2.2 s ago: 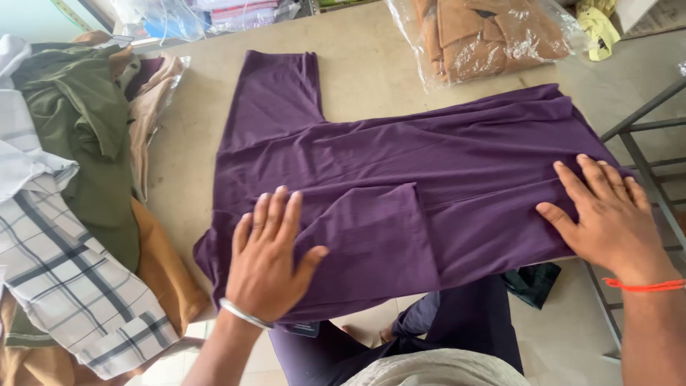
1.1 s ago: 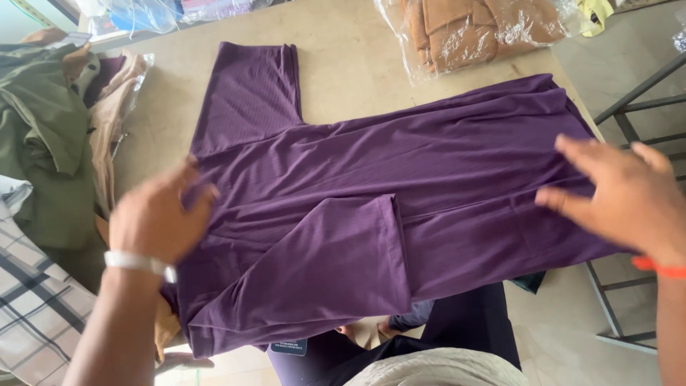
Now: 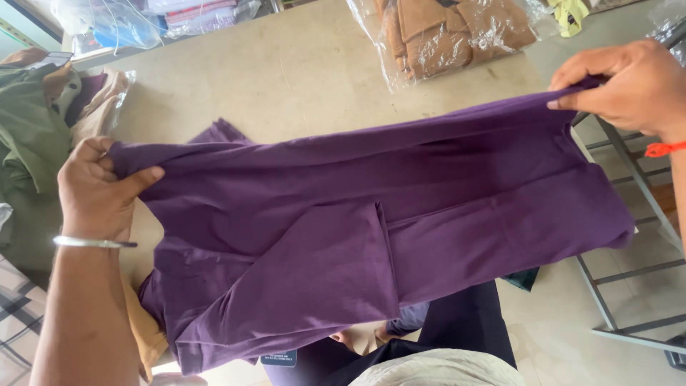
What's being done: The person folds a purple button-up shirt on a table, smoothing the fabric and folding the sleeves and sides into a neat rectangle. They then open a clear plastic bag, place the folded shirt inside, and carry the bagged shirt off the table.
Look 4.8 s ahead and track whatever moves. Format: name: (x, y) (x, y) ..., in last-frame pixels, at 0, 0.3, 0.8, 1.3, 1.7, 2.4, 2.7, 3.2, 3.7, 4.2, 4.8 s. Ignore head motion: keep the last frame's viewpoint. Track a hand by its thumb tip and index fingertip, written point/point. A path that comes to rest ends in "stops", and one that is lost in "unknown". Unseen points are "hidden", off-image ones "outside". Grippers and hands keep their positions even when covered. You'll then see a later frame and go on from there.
purple button-up shirt: (375, 220) (373, 222) (375, 239) (381, 239) (389, 232) (389, 232) (389, 232) (389, 232) (392, 228) (395, 232) (399, 228)
left hand: (152, 169)/(126, 149) (102, 181)/(64, 185) (133, 290)/(113, 308) (151, 333)/(148, 327) (185, 299)/(187, 259) (285, 253)/(262, 208) (283, 255)/(258, 207) (199, 203)/(160, 188) (188, 213)/(166, 209) (221, 263)/(202, 259) (245, 298)/(264, 274)
right hand: (556, 105)/(559, 97) (576, 99)/(583, 96) (591, 171)/(588, 168) (586, 185)/(572, 174) (572, 162)/(566, 123) (488, 194)/(496, 144) (528, 153)/(540, 116) (528, 155)/(533, 120) (528, 153)/(534, 120) (530, 153)/(537, 120) (441, 215)/(466, 147)

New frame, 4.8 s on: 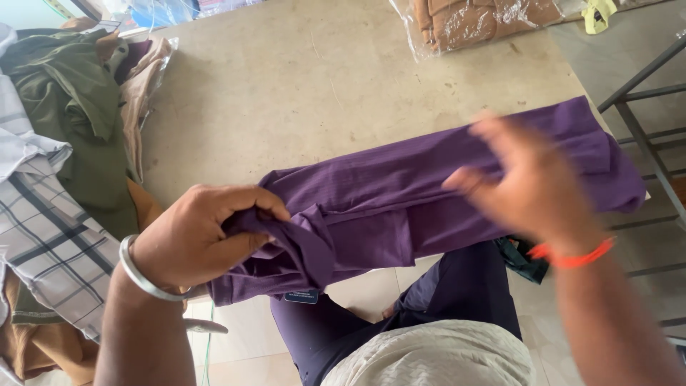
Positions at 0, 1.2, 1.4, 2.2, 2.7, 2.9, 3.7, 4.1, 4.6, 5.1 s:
purple button-up shirt: (409, 204) (401, 210) (404, 208) (408, 189) (414, 203) (410, 206) (375, 173) (375, 159) (379, 153) (382, 156)
left hand: (265, 238)/(283, 219) (313, 275)/(334, 226) (338, 263)/(354, 229) (281, 235)/(269, 188) (279, 270)/(269, 200) (288, 217)/(280, 191) (307, 163)/(300, 120) (303, 153)/(289, 114) (324, 166)/(313, 122) (335, 185)/(323, 135)
right hand: (449, 183)/(478, 122) (374, 190)/(348, 201) (415, 182)/(376, 204) (395, 195)/(428, 103) (440, 219)/(430, 146) (393, 212)/(382, 165) (376, 180)/(375, 137) (375, 164)/(371, 125) (592, 176)/(646, 160) (575, 196)/(601, 188)

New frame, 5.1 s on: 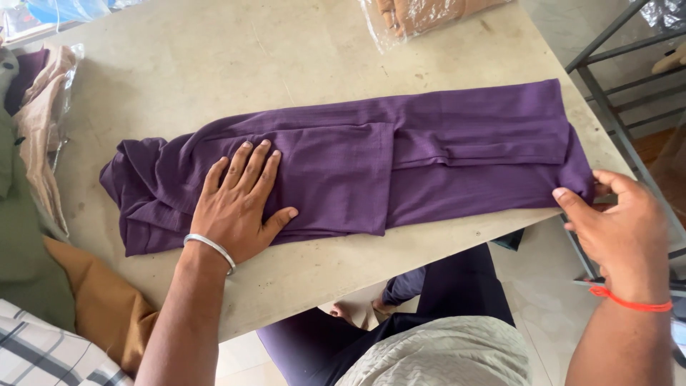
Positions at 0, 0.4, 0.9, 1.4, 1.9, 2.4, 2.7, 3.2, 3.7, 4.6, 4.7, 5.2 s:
purple button-up shirt: (348, 168) (355, 182) (365, 202) (365, 201) (370, 206) (363, 206) (352, 204) (299, 201) (295, 200) (336, 174) (339, 177) (339, 186)
left hand: (298, 210)/(274, 151) (295, 223)/(275, 160) (288, 232)/(278, 176) (279, 217)/(266, 168) (285, 223)/(278, 169) (285, 220)/(277, 169) (284, 220)/(278, 169) (287, 223)/(281, 170) (279, 227)/(283, 169) (295, 150)/(285, 92) (257, 150)/(247, 135) (296, 226)/(281, 205)
right hand: (558, 191)/(581, 178) (578, 223)/(582, 221) (645, 230)/(579, 204) (590, 237)/(549, 206) (618, 253)/(615, 206) (618, 241)/(619, 189) (549, 254)/(539, 251) (314, 279)/(308, 233) (295, 275)/(287, 229) (390, 209)/(422, 181) (397, 211)/(430, 188) (414, 203)/(416, 159)

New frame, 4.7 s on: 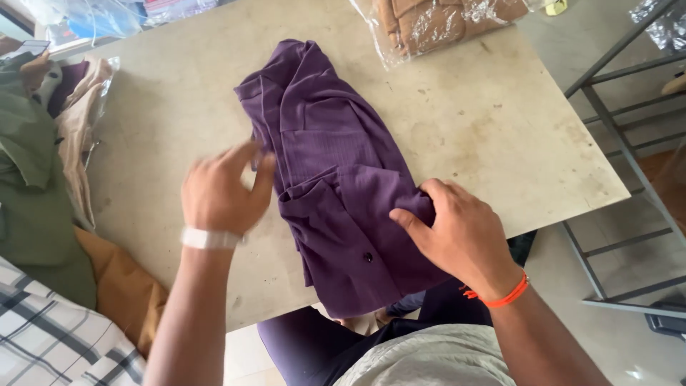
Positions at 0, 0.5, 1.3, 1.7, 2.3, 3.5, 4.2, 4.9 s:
purple button-up shirt: (341, 182) (341, 194) (341, 183) (342, 181) (340, 171) (327, 156) (319, 149) (319, 149)
left hand: (269, 157)/(261, 144) (300, 226)/(288, 207) (286, 175)/(266, 156) (297, 193)/(286, 170) (300, 165)/(268, 135) (277, 138)/(270, 119) (327, 156)/(305, 113) (327, 154)/(305, 118)
right hand: (393, 215)/(425, 195) (408, 207)/(410, 168) (389, 190)/(411, 130) (393, 166)/(393, 146) (379, 144)/(372, 116) (364, 139)/(369, 109) (351, 124)/(350, 80) (354, 231)/(322, 146)

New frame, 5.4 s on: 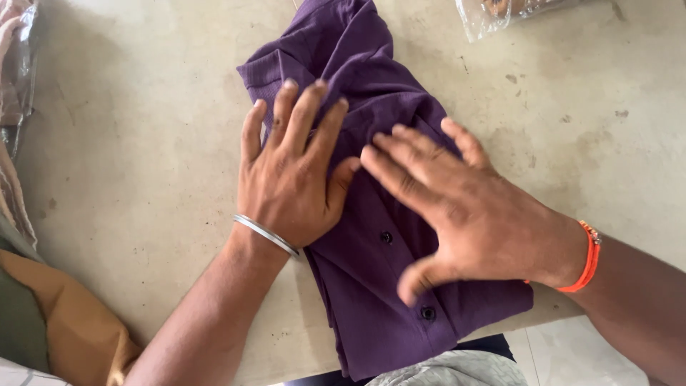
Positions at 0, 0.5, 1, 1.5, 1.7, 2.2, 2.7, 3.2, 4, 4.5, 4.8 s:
purple button-up shirt: (370, 202) (364, 197) (384, 193) (378, 190) stops
left hand: (356, 155)/(337, 98) (293, 120)/(281, 97) (304, 171)/(289, 140) (290, 151)/(293, 103) (295, 146)/(293, 85) (371, 186)/(348, 115) (382, 218)/(348, 118) stops
right hand: (406, 306)/(369, 155) (375, 249)/(374, 152) (425, 120)/(434, 75) (442, 103)/(440, 95) (428, 104)/(445, 56) (385, 197)/(375, 125) (394, 210)/(375, 115) (394, 209)/(374, 120) stops

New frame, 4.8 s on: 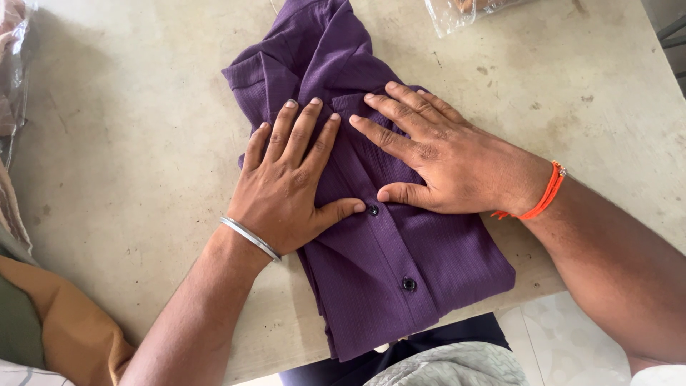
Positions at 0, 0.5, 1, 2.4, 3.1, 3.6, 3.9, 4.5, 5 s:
purple button-up shirt: (362, 180) (362, 180) (362, 180) (399, 210) (386, 291) (376, 192) (350, 215) stops
left hand: (367, 211)/(332, 118) (368, 210)/(332, 118) (369, 203)/(336, 112) (383, 183)/(391, 121) (201, 53)/(200, 37) (215, 54)/(207, 35) (218, 58)/(210, 38) (222, 59)/(211, 37) (230, 57)/(219, 36)
right hand: (380, 201)/(357, 121) (382, 201)/(359, 121) (381, 196)/(365, 128) (477, 332)/(445, 308) (468, 218)/(399, 190) (361, 94)/(328, 86) (341, 94)/(314, 49) (323, 218)/(314, 131) (411, 245)/(381, 220)

